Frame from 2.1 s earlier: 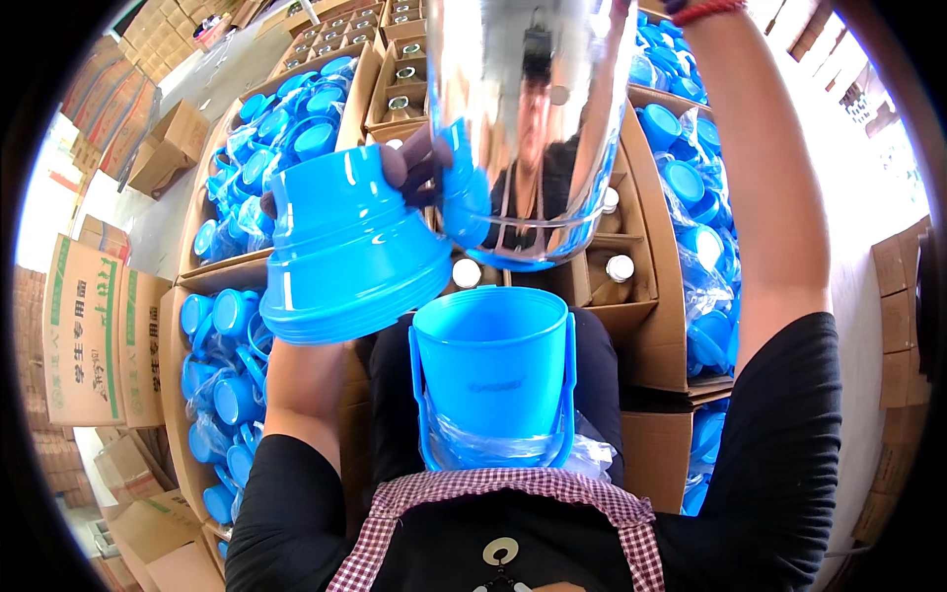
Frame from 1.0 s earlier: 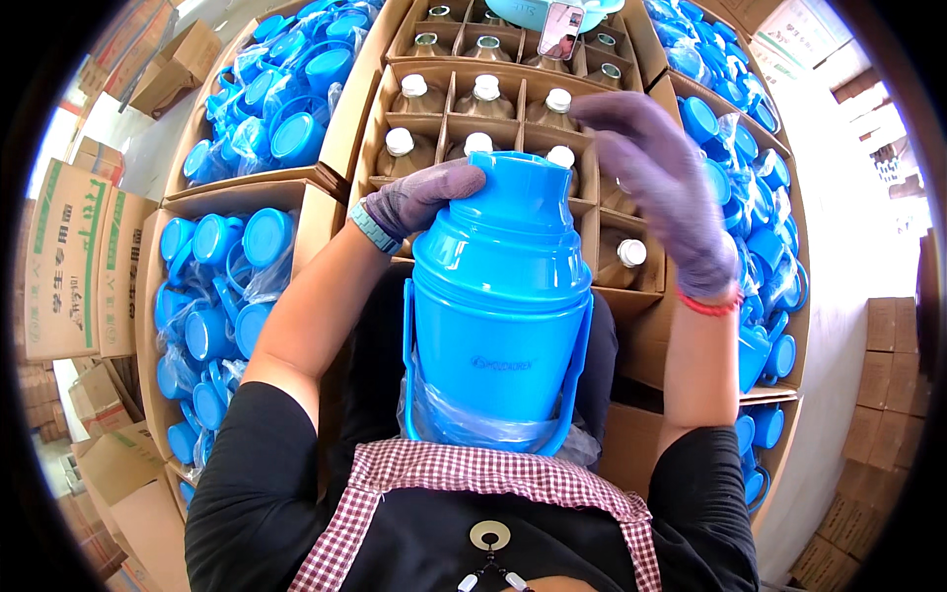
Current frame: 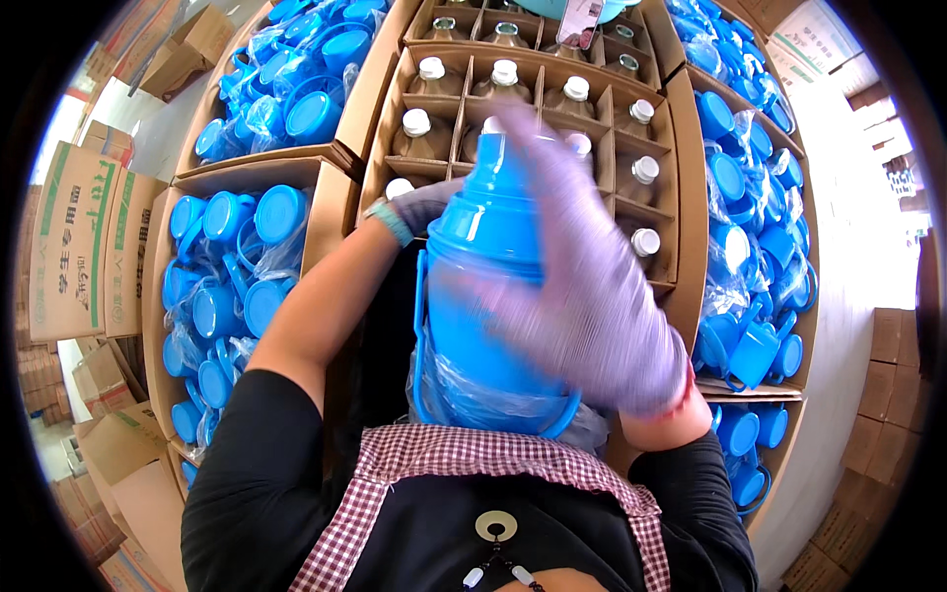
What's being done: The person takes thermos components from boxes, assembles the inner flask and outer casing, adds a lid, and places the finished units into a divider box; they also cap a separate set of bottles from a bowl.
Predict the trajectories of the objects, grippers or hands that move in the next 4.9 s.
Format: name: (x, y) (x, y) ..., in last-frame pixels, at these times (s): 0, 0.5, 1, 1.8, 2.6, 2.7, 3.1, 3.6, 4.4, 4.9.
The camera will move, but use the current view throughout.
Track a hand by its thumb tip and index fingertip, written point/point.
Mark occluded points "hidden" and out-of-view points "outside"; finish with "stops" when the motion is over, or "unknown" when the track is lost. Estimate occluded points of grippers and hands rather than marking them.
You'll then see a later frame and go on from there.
blue thermos casing in plastic bag: (481, 348) (437, 525) outside outside outside (452, 529) outside (461, 554) (382, 389) (352, 511)
blue thermos shoulder piece with spout: (496, 207) (442, 454) outside outside outside (639, 494) outside outside (79, 278) (76, 474)
left hand: (490, 161)/(518, 193) (441, 191)/(472, 149) (414, 544)/(461, 354) (370, 586)/(488, 403) (421, 577)/(539, 420) (542, 500)/(529, 370) (445, 556)/(498, 399) (448, 435)/(444, 375) (168, 372)/(189, 296) (192, 336)/(216, 283)
right hand: (479, 267)/(510, 124) (460, 323)/(379, 232) (529, 588)/(454, 558) outside outside (688, 494)/(712, 423) outside outside unknown

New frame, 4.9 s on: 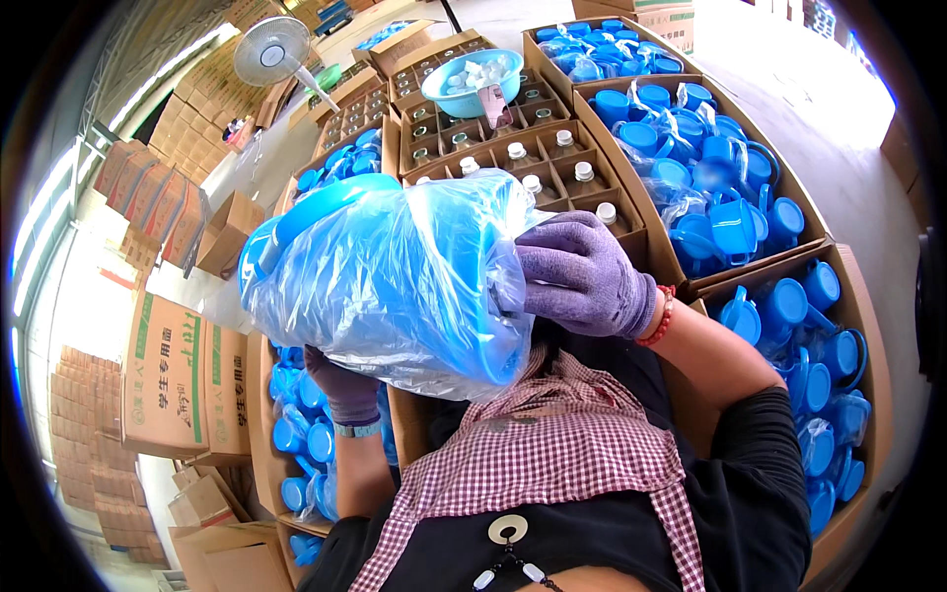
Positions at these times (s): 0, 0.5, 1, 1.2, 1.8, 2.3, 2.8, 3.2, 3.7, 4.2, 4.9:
blue thermos casing in plastic bag: (392, 281) (433, 274) (461, 265) (450, 271) (386, 301) (307, 500) (345, 521) (356, 506) (393, 509) stops
blue thermos shoulder piece with spout: (259, 266) (267, 252) (281, 233) (287, 234) (260, 280) (242, 452) (372, 519) (341, 492) (383, 499) (383, 499) hidden
blue cup lid: (368, 430) (368, 430) (368, 430) (368, 430) (368, 430) (368, 430) (368, 430) (368, 430) (368, 430) (376, 432) (384, 488)
left hand: (310, 339)/(325, 304) (331, 321)/(340, 291) (338, 319)/(353, 288) (350, 326)/(357, 302) (315, 342)/(322, 340) (226, 502)/(202, 491) (312, 484)/(314, 467) (345, 463)/(346, 453) (350, 467)/(348, 450) (396, 455)/(374, 406) (405, 503)/(367, 485)
right hand: (534, 306)/(505, 289) (543, 276)/(548, 248) (579, 256)/(548, 251) (549, 287)/(571, 254) (470, 312)/(446, 299) (369, 465)/(346, 448) (316, 501)/(325, 515) (293, 481)/(285, 478) (375, 454)/(376, 450) (412, 436)/(398, 436) (408, 432)/(390, 429)

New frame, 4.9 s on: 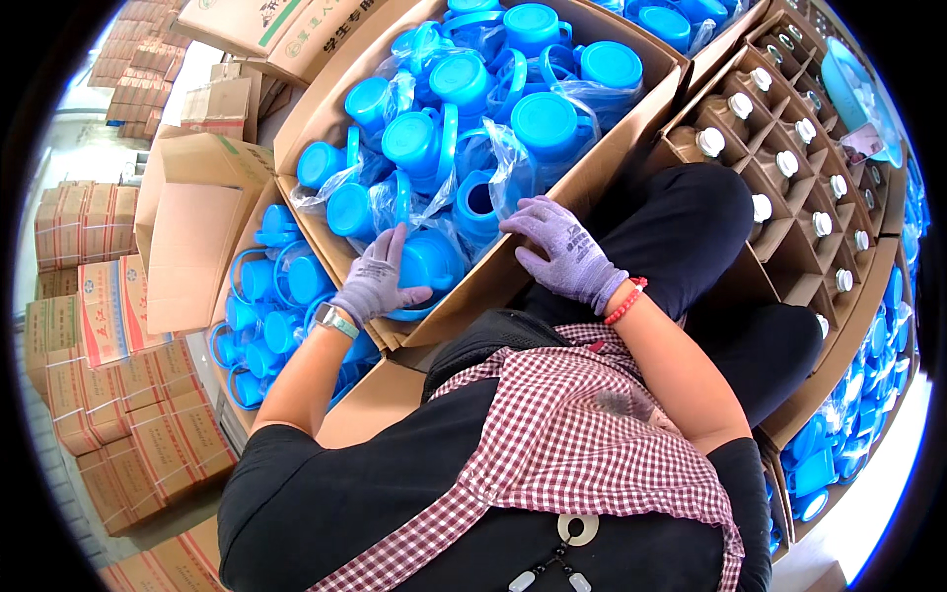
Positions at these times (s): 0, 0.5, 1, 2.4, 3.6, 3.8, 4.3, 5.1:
blue cup lid: (426, 262) (404, 277) (404, 277) (404, 277) (404, 277) hidden hidden hidden
blue empty thermos shell in plastic bag: (484, 207) (481, 209) hidden (684, 298) (772, 278) (816, 268) (816, 277) (785, 267)
left hand: (428, 289)/(407, 232) (503, 155)/(496, 146) unknown
right hand: (522, 250)/(507, 225) (610, 236)/(602, 208) unknown

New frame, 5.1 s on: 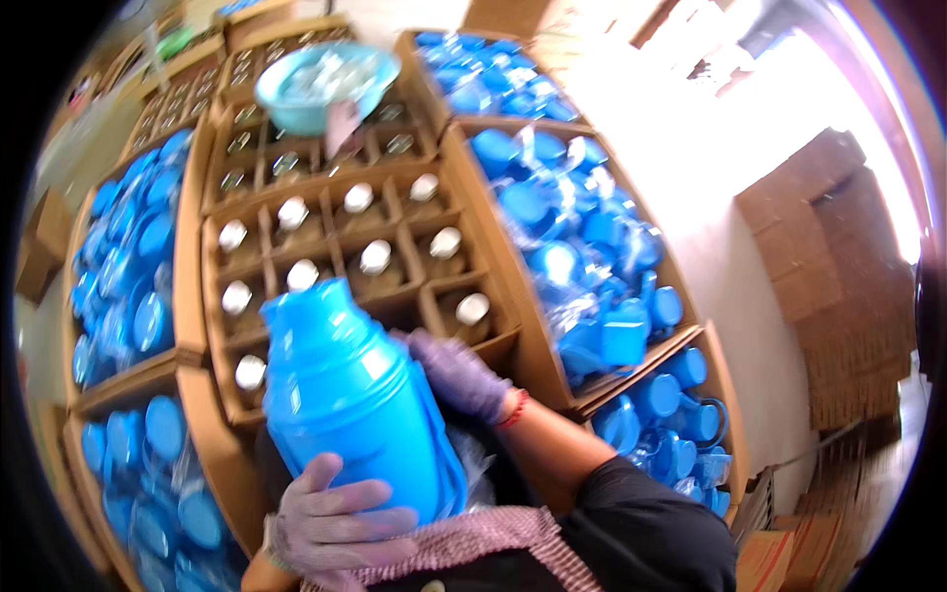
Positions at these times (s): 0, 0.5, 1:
left hand: (311, 464)/(303, 401) (229, 400)/(273, 354) (234, 354)/(303, 328)
right hand: (409, 363)/(395, 332) (422, 393)/(386, 327) (385, 437)/(356, 342)

